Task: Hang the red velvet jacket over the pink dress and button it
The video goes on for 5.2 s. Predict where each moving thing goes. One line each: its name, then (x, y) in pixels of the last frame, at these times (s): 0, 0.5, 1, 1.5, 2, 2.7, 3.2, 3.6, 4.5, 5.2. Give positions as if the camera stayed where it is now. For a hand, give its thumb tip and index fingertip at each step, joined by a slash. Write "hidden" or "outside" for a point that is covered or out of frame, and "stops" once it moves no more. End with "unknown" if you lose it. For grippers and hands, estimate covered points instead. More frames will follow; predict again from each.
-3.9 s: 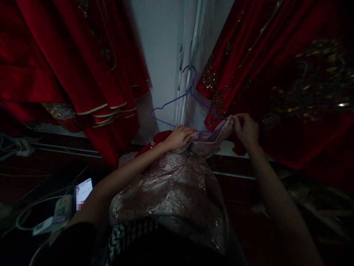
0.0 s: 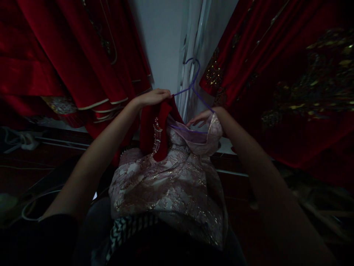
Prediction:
red velvet jacket: (159, 126) (161, 122) (177, 119) (182, 121) (184, 116) (185, 126) (185, 126) stops
purple clothes hanger: (190, 102) (188, 102) (192, 89) stops
left hand: (171, 96)/(169, 102) (166, 104)/(162, 104) (165, 111)/(165, 110) (170, 116)/(169, 114) (168, 112)/(165, 113) (175, 120)/(181, 124) (181, 131)/(180, 127) (184, 130)/(183, 128) (185, 132)/(185, 129) (186, 136)/(187, 131)

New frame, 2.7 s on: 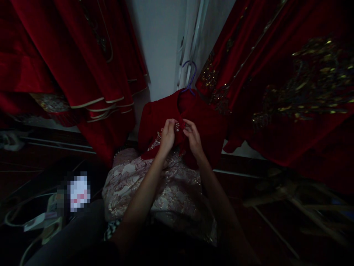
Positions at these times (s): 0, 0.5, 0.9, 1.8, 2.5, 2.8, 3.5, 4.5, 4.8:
left hand: (172, 119)/(178, 124) (178, 130)/(177, 126) (181, 129)/(180, 127) (182, 131)/(182, 129) (183, 135)/(184, 130) (180, 142)/(181, 140) (175, 136)/(178, 143) (162, 135)/(161, 131) (163, 136)/(160, 132)
right hand: (184, 130)/(183, 120) (184, 128)/(181, 121) (185, 127)/(183, 119) (185, 129)/(185, 120) (194, 145)/(202, 131) (202, 144)/(207, 130) (182, 149)/(186, 146) (191, 153)/(194, 145) (179, 147)/(187, 140)

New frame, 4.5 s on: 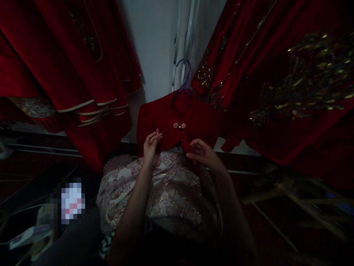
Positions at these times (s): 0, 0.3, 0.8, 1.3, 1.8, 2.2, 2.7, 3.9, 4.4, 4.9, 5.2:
left hand: (158, 138)/(157, 133) (159, 139)/(156, 134) (159, 139)/(157, 133) (160, 137)/(158, 132) (161, 134)/(159, 131) (159, 134)/(159, 132) (159, 134)/(159, 132) (158, 154)/(156, 149) (173, 158)/(172, 154) stops
right hand: (188, 156)/(192, 147) (176, 150)/(183, 142) (163, 137)/(165, 132) (165, 134)/(165, 132) (164, 132)/(164, 130) (163, 132)/(162, 131) (162, 130)/(163, 129) (176, 157)/(176, 152) (189, 149)/(189, 145) (174, 155)/(171, 153) (174, 154)/(171, 153)

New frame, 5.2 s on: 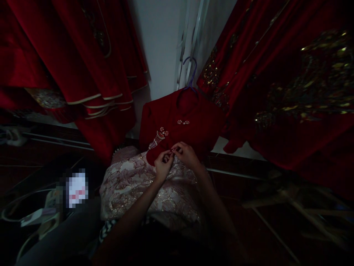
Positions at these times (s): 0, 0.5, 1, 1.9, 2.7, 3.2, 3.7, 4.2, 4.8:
right hand: (175, 151)/(172, 150) (177, 154)/(173, 149) (177, 153)/(173, 150) (175, 154)/(172, 151) (175, 154)/(173, 152) (183, 151)/(181, 148) (181, 153)/(180, 150) (178, 154)/(179, 153) (177, 156)/(177, 154)

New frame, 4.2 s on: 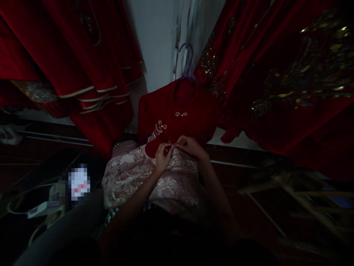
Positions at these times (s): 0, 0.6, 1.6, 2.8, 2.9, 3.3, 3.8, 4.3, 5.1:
left hand: (173, 149)/(172, 146) (172, 149)/(171, 148) (164, 139)/(166, 139) (163, 126)/(163, 127) (164, 127)/(163, 128) (180, 121)/(181, 117) (185, 116)/(183, 113) (182, 114)/(185, 114) (165, 115)/(157, 98)
right hand: (177, 146)/(177, 144) (175, 147)/(176, 146) (178, 151)/(180, 150) (180, 150)/(181, 150) (180, 150)/(181, 149) (188, 157)/(189, 156) (195, 150)/(191, 144) (195, 150)/(191, 145) (178, 101)/(185, 96)

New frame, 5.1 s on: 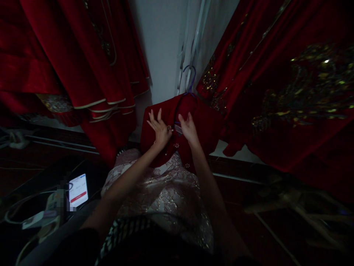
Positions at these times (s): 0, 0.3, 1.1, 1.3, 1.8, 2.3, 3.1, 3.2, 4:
pink brocade dress: (163, 194) (163, 194) (170, 183) (172, 184) (170, 182) (171, 180) (169, 186) stops
red velvet jacket: (179, 130) (181, 113) (150, 144) (152, 143) (157, 142) stops
left hand: (169, 126)/(162, 110) (146, 107)/(146, 102) (154, 142)/(156, 146) unknown
right hand: (182, 114)/(188, 109) (211, 110)/(211, 107) (220, 118)/(218, 119) (220, 117)/(219, 115) (220, 112)/(217, 111) (229, 117)/(227, 119) (227, 119)/(224, 119) (233, 120)/(230, 119) (221, 111)/(219, 110)

